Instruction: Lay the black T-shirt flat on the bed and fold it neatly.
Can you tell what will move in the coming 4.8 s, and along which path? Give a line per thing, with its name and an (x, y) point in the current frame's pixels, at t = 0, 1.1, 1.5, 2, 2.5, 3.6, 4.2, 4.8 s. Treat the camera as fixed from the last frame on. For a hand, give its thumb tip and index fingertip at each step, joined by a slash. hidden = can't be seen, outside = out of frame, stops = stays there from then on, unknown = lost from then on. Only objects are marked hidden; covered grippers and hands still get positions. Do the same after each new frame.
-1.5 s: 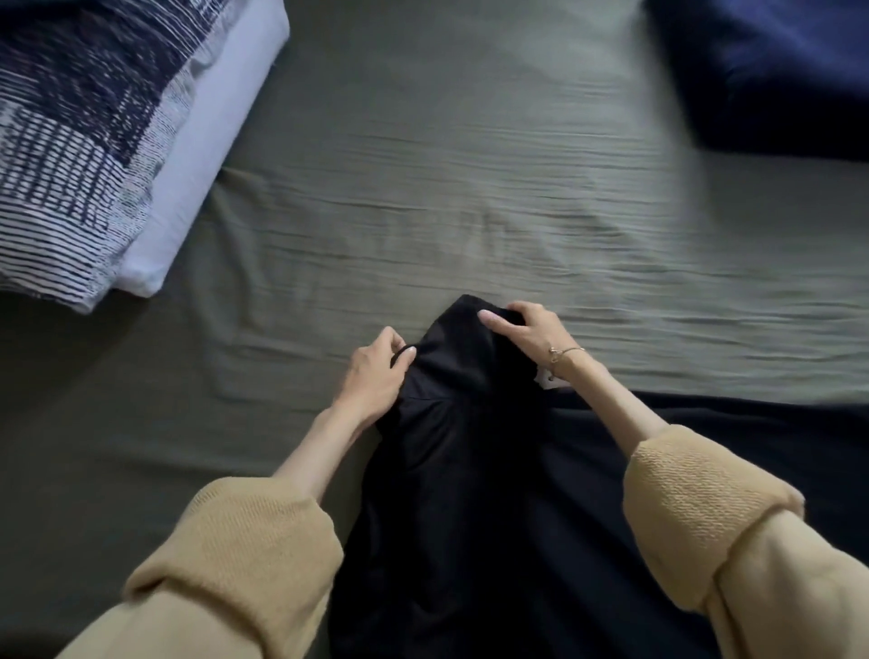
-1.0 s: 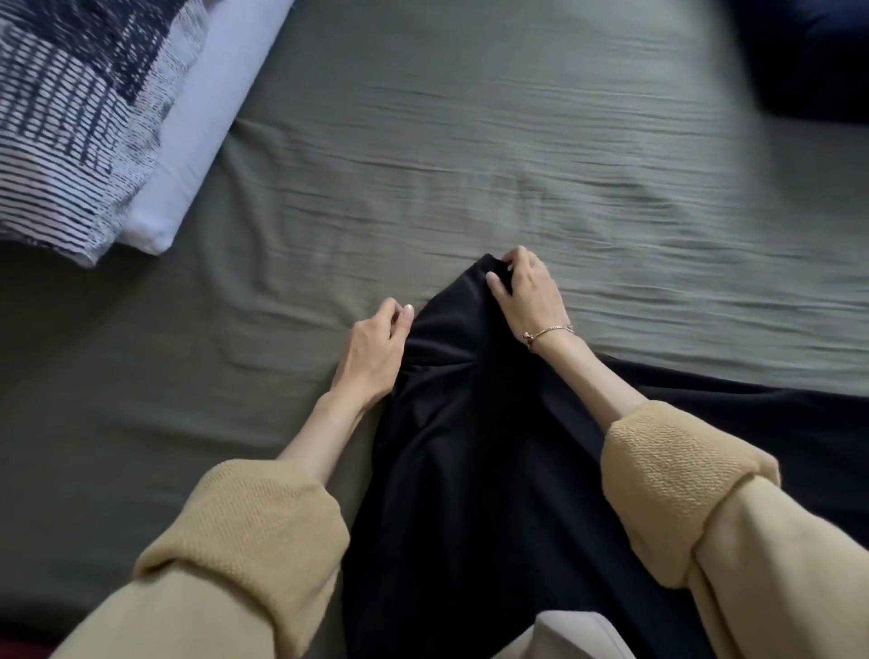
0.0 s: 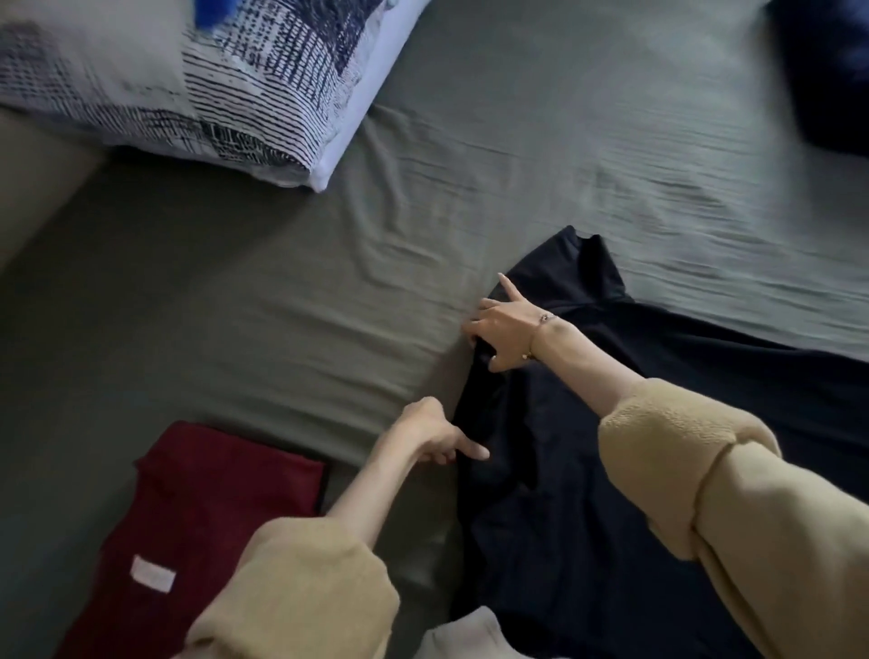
black T-shirt: (659, 482) (649, 479) (685, 502) (692, 518) (701, 540) (720, 538) (712, 537) (643, 497)
left hand: (483, 450)/(455, 449) (422, 486)/(398, 475) (435, 530)/(423, 541) (435, 577)/(412, 591) (454, 629)/(426, 605) outside (376, 551)/(360, 548) (503, 281)/(486, 294)
right hand: (490, 358)/(473, 337) (464, 343)/(451, 321) (438, 481)/(444, 476) outside/(493, 653) outside outside (572, 602)/(587, 592) (594, 314)/(600, 296)

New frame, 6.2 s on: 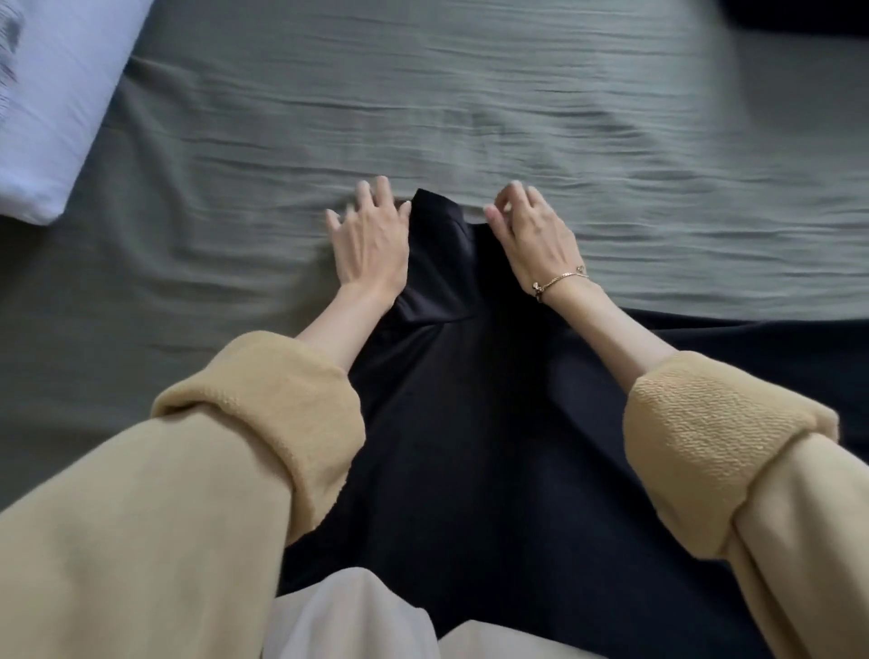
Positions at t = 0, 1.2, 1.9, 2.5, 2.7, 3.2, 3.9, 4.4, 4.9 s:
black T-shirt: (584, 496) (576, 465) (589, 540) (629, 572) (633, 572) (653, 590) (680, 640) (661, 623) (668, 635)
left hand: (401, 198)/(378, 186) (788, 347)/(773, 306) outside/(792, 657) outside outside outside outside outside outside
right hand: (490, 200)/(502, 203) outside outside outside outside outside outside outside outside

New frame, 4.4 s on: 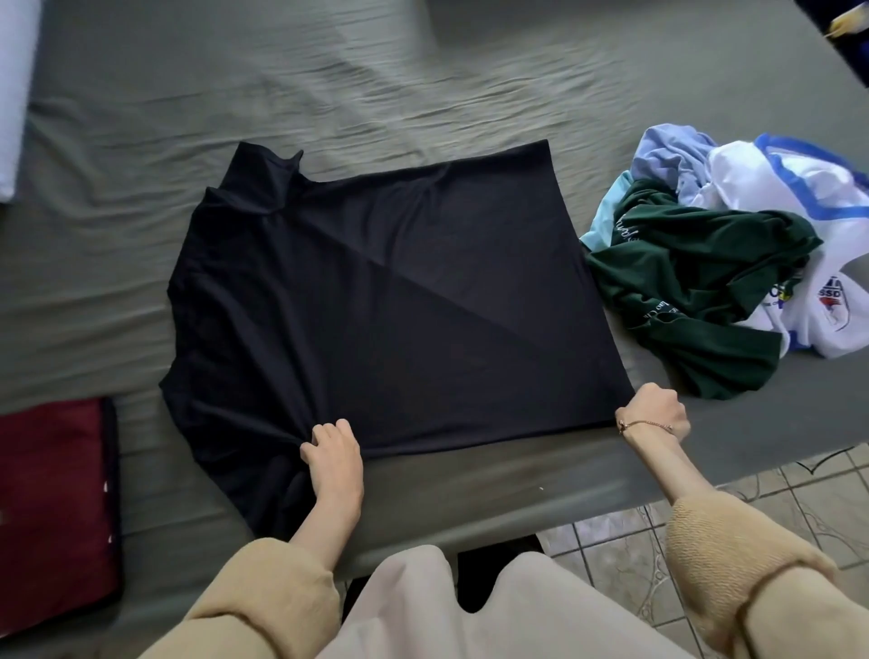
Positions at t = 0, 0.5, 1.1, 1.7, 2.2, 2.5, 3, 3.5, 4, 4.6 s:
black T-shirt: (396, 312) (398, 315) (391, 312) (382, 314) (385, 324) (375, 324) (378, 320) (373, 279) (378, 272) (382, 274)
left hand: (342, 451)/(345, 441) (318, 517)/(313, 475) (248, 412)/(243, 430) (166, 411)/(159, 412) (199, 450)/(185, 458) (208, 459)/(200, 483) (250, 453)/(249, 472) (217, 356)/(211, 360) (224, 341)/(194, 336) (333, 338)/(300, 326)
right hand: (631, 415)/(642, 407) (604, 416)/(635, 386) (379, 417)/(378, 415) (265, 498)/(268, 486) (325, 442)/(318, 436) (457, 418)/(469, 409) (585, 410)/(597, 437) (558, 305)/(555, 302) (539, 289)/(548, 272) (500, 307)/(515, 268)

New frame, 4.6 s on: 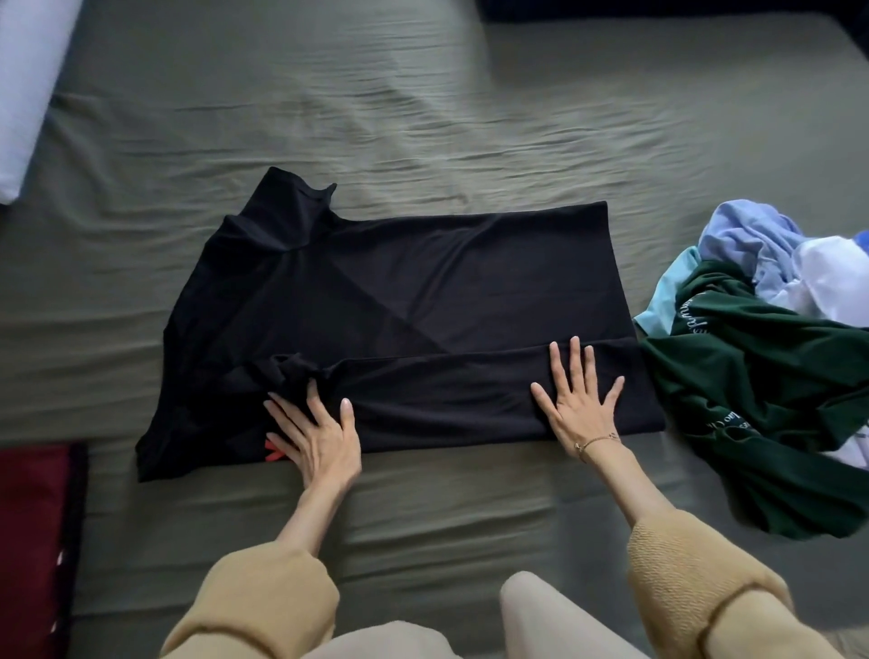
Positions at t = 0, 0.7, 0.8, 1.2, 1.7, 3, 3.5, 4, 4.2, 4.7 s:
black T-shirt: (407, 333) (404, 336) (410, 338) (390, 335) (393, 335) (372, 337) (375, 340) (379, 338) (379, 337) (380, 344)
left hand: (344, 400)/(308, 380) (283, 430)/(272, 403) (258, 435)/(255, 398) (227, 389)/(216, 352) (239, 345)/(219, 339) (205, 369)/(223, 363) (210, 355)/(208, 357) (219, 299)/(224, 286) (265, 270)/(263, 235) (251, 233)/(229, 208)
right hand: (535, 385)/(558, 343) (389, 425)/(376, 389) (367, 430)/(345, 384) (290, 327)/(307, 326) (303, 334)/(323, 315) (216, 358)/(241, 352) (272, 380)/(293, 389) (293, 288)/(289, 283) (284, 242)/(271, 213) (309, 213)/(338, 193)

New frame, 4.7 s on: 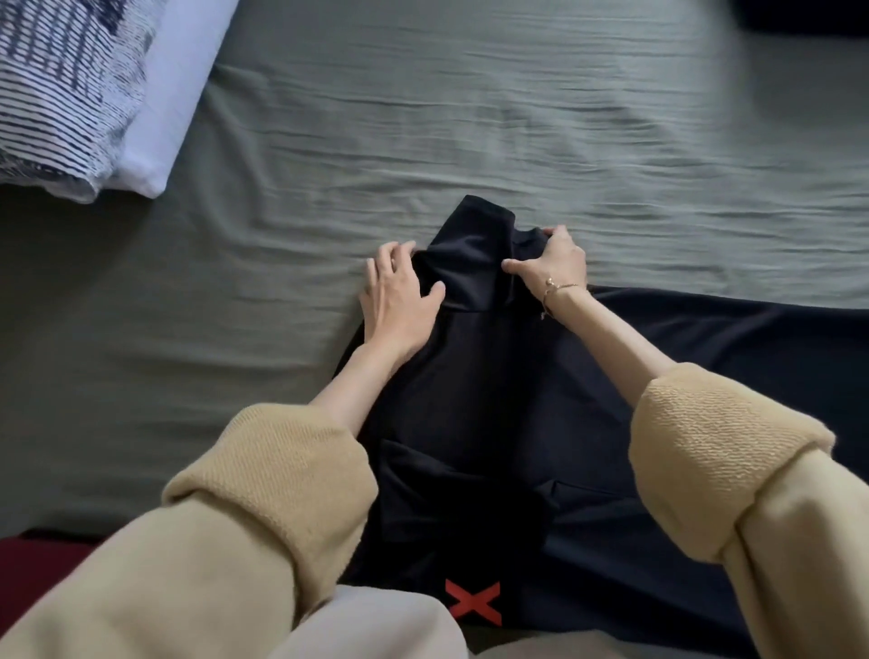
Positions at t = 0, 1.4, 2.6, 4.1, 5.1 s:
black T-shirt: (591, 462) (646, 528) (632, 515) (674, 532) (640, 517)
left hand: (437, 278)/(411, 241) (403, 579)/(419, 524) (603, 503)/(579, 456) (629, 519)/(652, 483) (567, 377)/(543, 383)
right hand: (504, 259)/(539, 235) (625, 474)/(591, 457) (865, 493)/(858, 466) outside (843, 420)/(836, 408)

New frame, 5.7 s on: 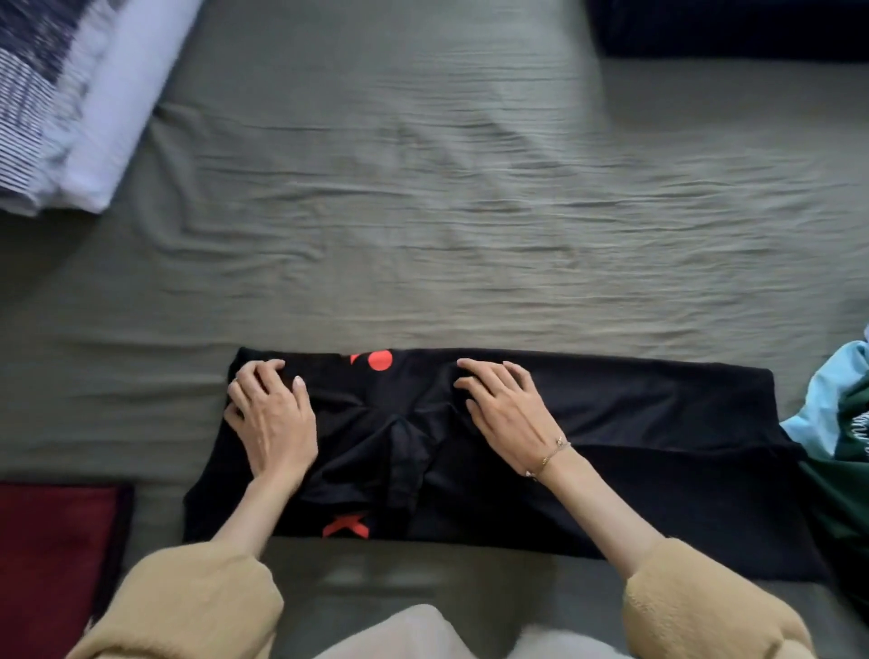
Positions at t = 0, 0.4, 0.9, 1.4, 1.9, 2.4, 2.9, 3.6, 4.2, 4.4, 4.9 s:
black T-shirt: (496, 451) (488, 446) (473, 445) (481, 451) (473, 451) (468, 451) (486, 448) (472, 446) (477, 448) (480, 450) (426, 450)
left hand: (295, 383)/(278, 371) (257, 350)/(243, 364) (253, 333)/(233, 341) (265, 485)/(309, 449) (293, 412)/(298, 420) (279, 388)/(279, 376) (351, 435)/(349, 390) (523, 451)/(517, 400) (605, 451)/(592, 395) (604, 451)/(593, 395) (390, 432)/(379, 406)
right hand: (472, 395)/(461, 387) (372, 417)/(368, 375) (340, 449)/(340, 385) (396, 494)/(349, 464) (372, 396)/(384, 390) (393, 370)/(397, 348) (378, 427)/(387, 387) (689, 435)/(721, 425) (727, 435)/(760, 453) (745, 423)/(760, 438) (511, 394)/(547, 382)

